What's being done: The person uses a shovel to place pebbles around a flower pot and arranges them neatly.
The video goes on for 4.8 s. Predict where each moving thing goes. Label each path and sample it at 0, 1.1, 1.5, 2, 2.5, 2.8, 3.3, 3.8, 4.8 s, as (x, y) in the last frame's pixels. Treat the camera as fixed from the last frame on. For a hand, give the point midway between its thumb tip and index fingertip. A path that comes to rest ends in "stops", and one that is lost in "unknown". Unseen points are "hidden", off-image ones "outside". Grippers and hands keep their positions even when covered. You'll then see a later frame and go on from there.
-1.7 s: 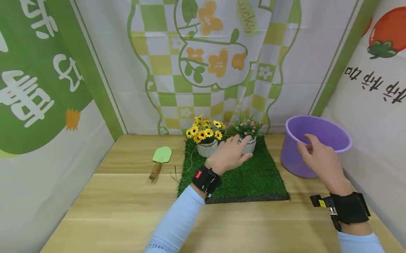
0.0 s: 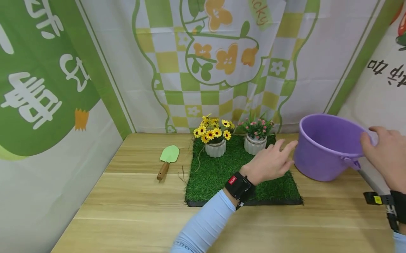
left hand: (287, 151) (302, 152) (308, 153) (311, 153) (314, 150) (313, 146) (312, 146) (311, 148) (307, 148)
right hand: (359, 131) (372, 131) (374, 130) (362, 135) (358, 140) (357, 140) (357, 140) (359, 140) (355, 140)

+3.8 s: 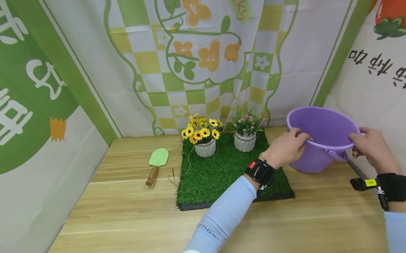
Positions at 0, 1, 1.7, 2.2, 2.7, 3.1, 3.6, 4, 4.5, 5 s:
purple plastic bucket of pebbles: (319, 139) (319, 143) (323, 144) (324, 146) (324, 150) (326, 153) (325, 156) (322, 164) (318, 171) (317, 176)
left hand: (298, 142) (295, 142) (298, 148) (299, 152) (298, 160) (299, 167) (298, 177) (296, 182) (293, 194) (294, 206)

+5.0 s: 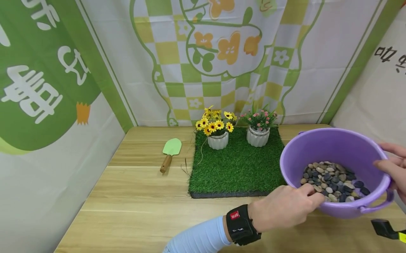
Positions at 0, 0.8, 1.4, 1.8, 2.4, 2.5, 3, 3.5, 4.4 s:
purple plastic bucket of pebbles: (334, 171) (330, 178) (325, 177) (322, 178) (319, 180) stops
left hand: (307, 201) (307, 212) (302, 213) (298, 216) (294, 216) (293, 216) (291, 216) (279, 209) (224, 183)
right hand: (364, 152) (360, 158) (352, 156) (346, 148) (330, 144) (330, 144) (333, 145) (330, 145) (326, 146)

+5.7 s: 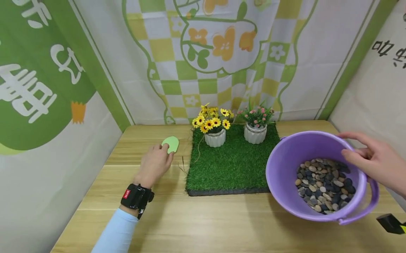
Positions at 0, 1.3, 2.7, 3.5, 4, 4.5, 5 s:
small green shovel with wooden handle: (169, 148) (166, 150) (166, 152) (161, 153) (165, 153) (169, 153) (173, 157)
left hand: (166, 151) (159, 161) (155, 161) (152, 159) (153, 159) (157, 159) (159, 163)

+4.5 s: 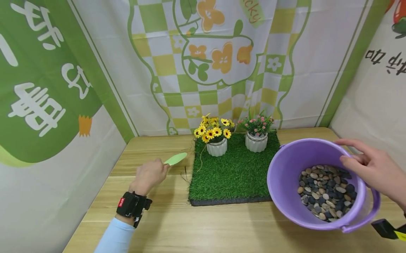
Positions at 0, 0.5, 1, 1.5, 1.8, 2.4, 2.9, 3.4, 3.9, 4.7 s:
small green shovel with wooden handle: (172, 162) (175, 165) (182, 167) (191, 172) (192, 172) (197, 174) (205, 173) (214, 173) (227, 180) (247, 184)
left hand: (160, 168) (162, 172) (168, 172) (178, 179) (180, 179) (186, 179) (191, 182) (198, 181) (209, 191) (225, 185)

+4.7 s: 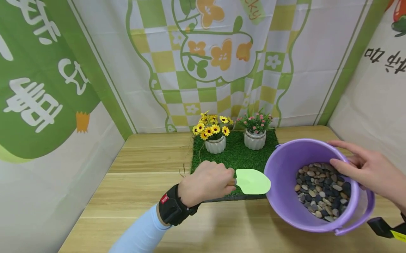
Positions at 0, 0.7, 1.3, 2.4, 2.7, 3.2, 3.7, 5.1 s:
small green shovel with wooden handle: (245, 181) (266, 185) (274, 192) (290, 200) (294, 201) (296, 197) (303, 193) (323, 189)
left hand: (223, 182) (241, 185) (253, 193) (269, 204) (273, 204) (277, 202) (284, 199) (302, 194)
right hand: (320, 149) (321, 150) (324, 150) (323, 151) (321, 151) (323, 151) (323, 153) (328, 153)

